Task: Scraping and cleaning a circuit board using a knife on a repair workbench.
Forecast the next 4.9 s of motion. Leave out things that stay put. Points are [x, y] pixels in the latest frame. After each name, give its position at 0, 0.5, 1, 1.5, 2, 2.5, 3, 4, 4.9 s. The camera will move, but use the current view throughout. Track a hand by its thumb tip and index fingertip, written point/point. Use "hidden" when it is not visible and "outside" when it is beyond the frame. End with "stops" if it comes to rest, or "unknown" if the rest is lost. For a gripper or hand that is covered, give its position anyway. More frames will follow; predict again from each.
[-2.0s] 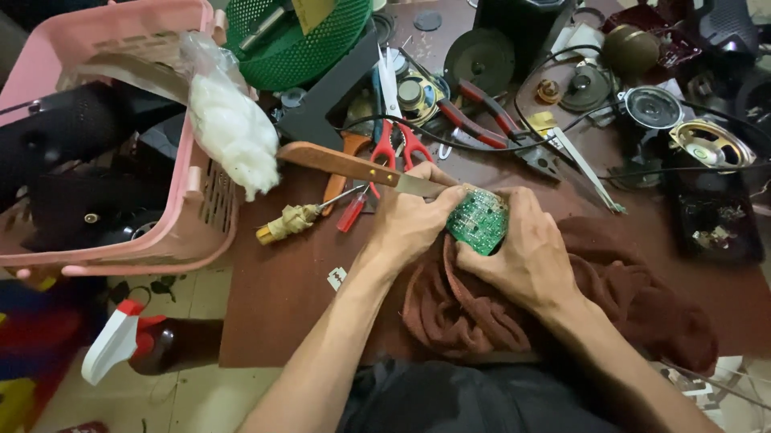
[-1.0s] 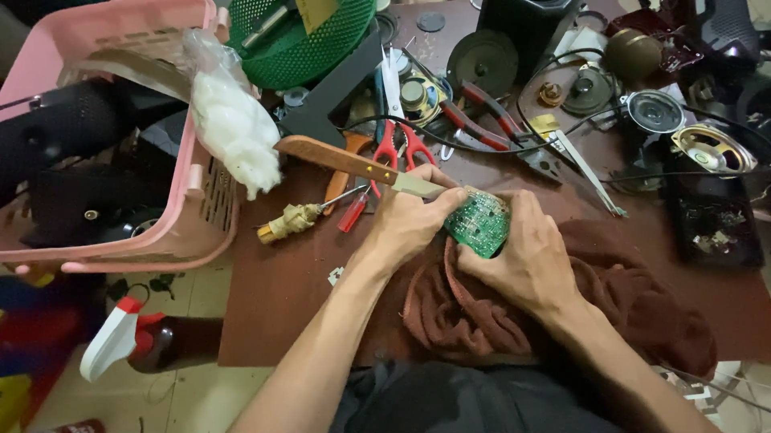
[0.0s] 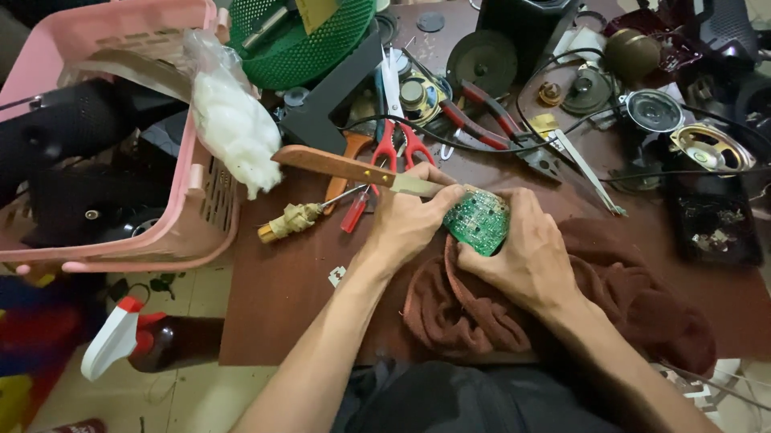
wooden-handled knife: [370, 174] [376, 175] [371, 173] [372, 177] [371, 182] [375, 207] [341, 218] [350, 206] [358, 213]
green circuit board: [478, 220] [478, 221] [478, 221] [478, 222] [478, 220] [481, 196] [468, 203] stops
left hand: [462, 190]/[457, 188] [463, 189]/[458, 186] [464, 190]/[455, 187] [464, 189]/[456, 188] [457, 188]/[454, 187] [464, 240]/[457, 235] [444, 221]/[437, 217] [442, 219]/[434, 221] [444, 214]/[438, 221]
right hand: [461, 251]/[497, 201] [467, 252]/[499, 200] [463, 252]/[496, 201] [464, 252]/[499, 199] [462, 253]/[496, 200] [493, 218]/[524, 162] [477, 232]/[490, 160] [458, 232]/[488, 165] [459, 231]/[492, 161]

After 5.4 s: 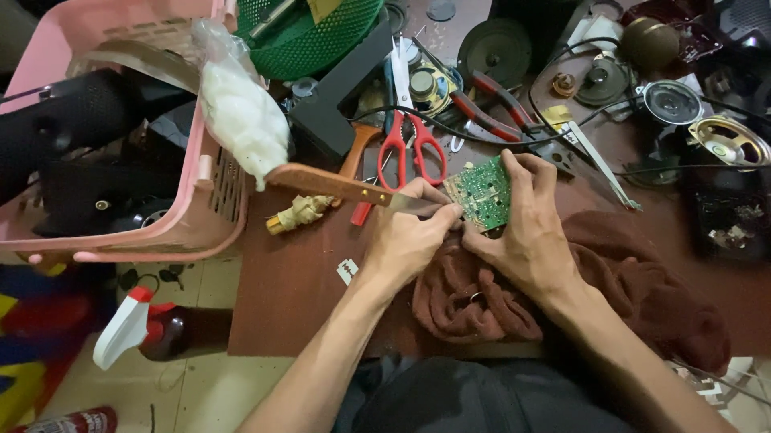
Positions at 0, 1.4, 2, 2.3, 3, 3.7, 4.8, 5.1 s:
wooden-handled knife: [367, 192] [373, 201] [372, 200] [371, 198] [381, 213] [378, 205] [379, 184] [373, 188]
left hand: [458, 206]/[446, 214] [459, 204]/[451, 212] [460, 204]/[451, 208] [461, 205]/[452, 211] [460, 207]/[451, 214] [464, 205]/[453, 214] [467, 202]/[456, 210] [465, 208]/[457, 203]

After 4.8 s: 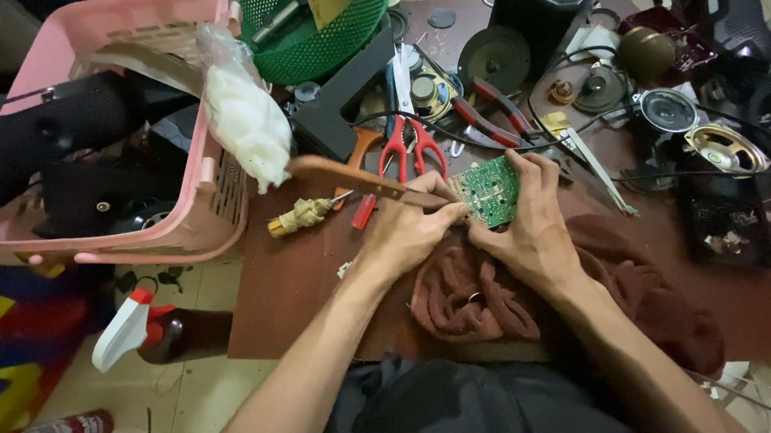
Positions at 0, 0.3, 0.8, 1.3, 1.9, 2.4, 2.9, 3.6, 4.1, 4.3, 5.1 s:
wooden-handled knife: [381, 188] [374, 191] [372, 191] [372, 193] [369, 190] [364, 180] [366, 180] [367, 185] [355, 193] [343, 204] [334, 195]
left hand: [468, 206]/[456, 214] [466, 212]/[458, 207] [464, 212]/[456, 208] [463, 205]/[456, 204] [458, 201]/[452, 201] [452, 197]/[447, 192] [458, 195]/[450, 192] [457, 200]/[451, 198] [451, 198]/[443, 197] [446, 191]/[429, 194] [413, 158]/[427, 192]
right hand: [472, 225]/[508, 153] [470, 222]/[510, 150] [470, 220]/[511, 150] [469, 221]/[512, 150] [469, 221]/[511, 150] [469, 222]/[509, 151] [468, 224]/[507, 152] [469, 222]/[506, 150] [472, 225]/[509, 153] [482, 215]/[519, 158] [619, 201]/[623, 203]

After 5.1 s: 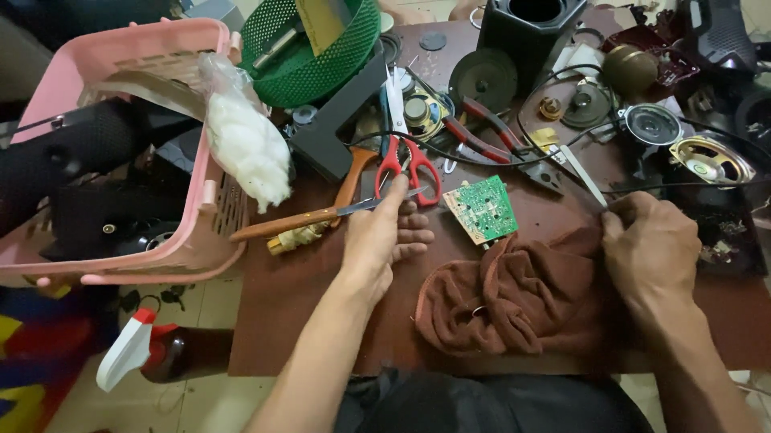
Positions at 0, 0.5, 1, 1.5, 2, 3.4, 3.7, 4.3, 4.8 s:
metal tweezers: [585, 179] [579, 152] [522, 184] [457, 220] [467, 234] stops
left hand: [405, 176]/[420, 208] [404, 181]/[424, 216] [459, 242]/[455, 236] [454, 231]/[455, 221] [467, 238]/[470, 230] stops
right hand: [608, 212]/[613, 214] [606, 190]/[612, 192] [472, 244]/[470, 225] [501, 226]/[499, 196] [502, 222]/[504, 206] [503, 219]/[495, 214] [503, 217]/[494, 215] [503, 215]/[492, 214] [503, 220]/[490, 220]

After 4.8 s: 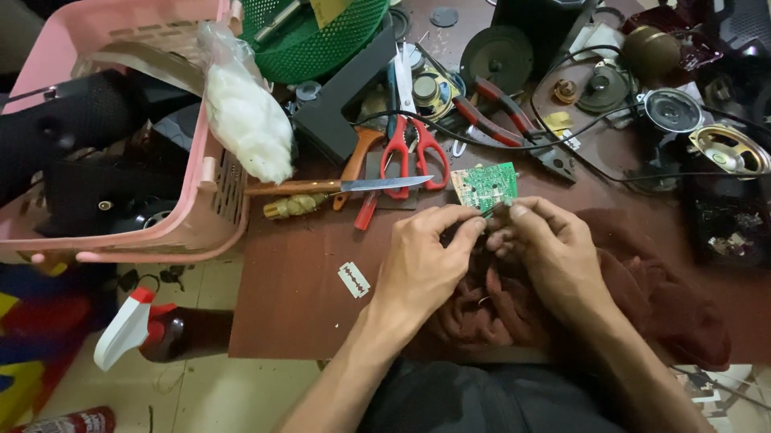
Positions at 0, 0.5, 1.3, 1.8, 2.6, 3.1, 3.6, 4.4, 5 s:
metal tweezers: [475, 220] [468, 225] [435, 213] [441, 223] [442, 221] [445, 226] [446, 227] [435, 211] [481, 227]
left hand: [477, 221]/[484, 218] [475, 223]/[477, 211] [439, 215]/[446, 208] [446, 224]/[449, 223] [452, 222]/[452, 211] [455, 230]/[457, 223] [458, 228]/[460, 221] [446, 216]/[452, 210] [484, 230]/[499, 215]
right hand: [512, 208]/[498, 207] [507, 204]/[489, 217] [467, 221]/[511, 170] [467, 224]/[508, 171] [469, 224]/[509, 167] [469, 227]/[507, 169] [472, 226]/[510, 166] [469, 227]/[511, 164] [513, 203]/[505, 189]

